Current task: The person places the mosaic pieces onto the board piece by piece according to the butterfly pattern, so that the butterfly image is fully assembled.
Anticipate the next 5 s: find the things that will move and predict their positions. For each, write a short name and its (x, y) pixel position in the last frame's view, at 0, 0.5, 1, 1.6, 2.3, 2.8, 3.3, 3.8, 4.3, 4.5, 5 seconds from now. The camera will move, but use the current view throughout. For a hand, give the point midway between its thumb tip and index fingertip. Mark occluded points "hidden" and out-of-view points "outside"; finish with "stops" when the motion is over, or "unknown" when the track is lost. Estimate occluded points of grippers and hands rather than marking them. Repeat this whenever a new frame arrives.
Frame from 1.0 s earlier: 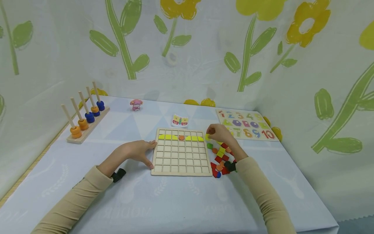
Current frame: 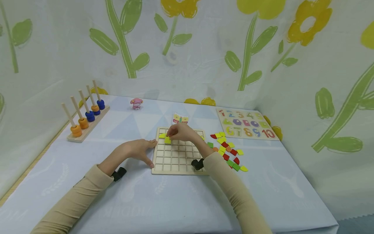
orange round tile: (216, 150) (216, 150) (216, 150) (216, 150) (216, 150) (215, 150) (203, 148) (182, 144) (169, 142) stops
right hand: (167, 138) (161, 138) (166, 139) (188, 139) (212, 149) (213, 151) (201, 147) (180, 145) (168, 141) stops

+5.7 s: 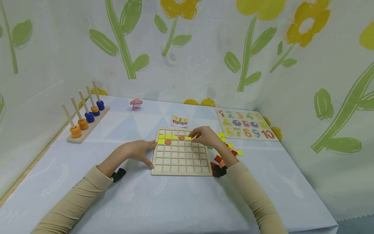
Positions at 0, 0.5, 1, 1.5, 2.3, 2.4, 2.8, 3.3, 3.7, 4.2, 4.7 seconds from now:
yellow square tile: hidden hidden (223, 149) (223, 149) (201, 144) (197, 144) (181, 144) (176, 142) stops
right hand: (189, 140) (211, 147) (221, 150) (221, 150) (201, 142) (197, 142) (181, 142) (175, 140) (175, 142) (176, 143) (191, 141)

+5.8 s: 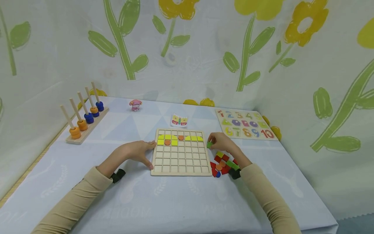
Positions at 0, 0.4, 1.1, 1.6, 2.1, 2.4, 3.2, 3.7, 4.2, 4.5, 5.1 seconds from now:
green square tile: (209, 145) (208, 141) (190, 140) (181, 142) stops
yellow square tile: (219, 141) (219, 141) (219, 141) (219, 141) (219, 141) (219, 141) (219, 141) (219, 141) (214, 142) (202, 140) (188, 143)
right hand: (208, 146) (206, 141) (189, 139) (181, 141) (182, 141) (193, 140) (218, 142) (218, 142) (212, 142) (202, 140) (188, 141)

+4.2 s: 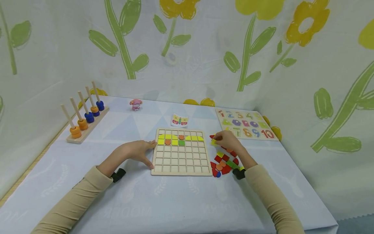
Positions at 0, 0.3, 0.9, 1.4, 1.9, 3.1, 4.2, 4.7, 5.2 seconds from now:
yellow square tile: (214, 142) (202, 140) (188, 142) stops
orange round tile: (223, 163) (223, 163) (223, 163) (223, 163) (223, 163) (222, 162) (196, 143) stops
right hand: (213, 142) (202, 140) (188, 141) (188, 143) (200, 144) (219, 161) (194, 142) (198, 142) (214, 152)

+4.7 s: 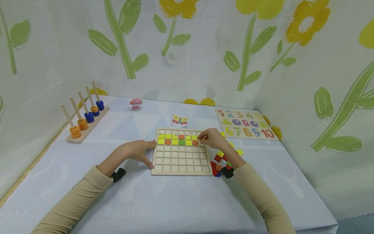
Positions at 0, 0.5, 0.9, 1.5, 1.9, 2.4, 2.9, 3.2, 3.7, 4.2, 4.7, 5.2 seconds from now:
yellow square tile: (220, 154) (220, 154) (219, 153) (216, 150) (204, 143) stops
right hand: (198, 142) (214, 152) (218, 153) (214, 150) (201, 143) (200, 142) (201, 142) (209, 139) (228, 143) (223, 140) (220, 141) (218, 140)

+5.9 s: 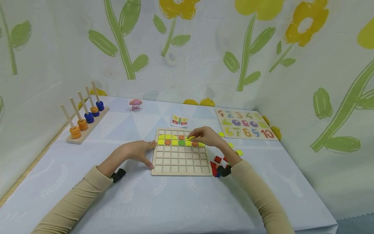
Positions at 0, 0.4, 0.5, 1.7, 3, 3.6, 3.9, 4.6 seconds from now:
yellow quarter-circle tile: (191, 138) (172, 144) (168, 146) (160, 147) stops
yellow tile: (214, 135) (214, 135) (214, 135) (214, 135) (214, 134) (215, 137) (215, 139) (187, 139)
right hand: (188, 140) (170, 143) (165, 144) (159, 149) (208, 137) (214, 139) (213, 140) (186, 140)

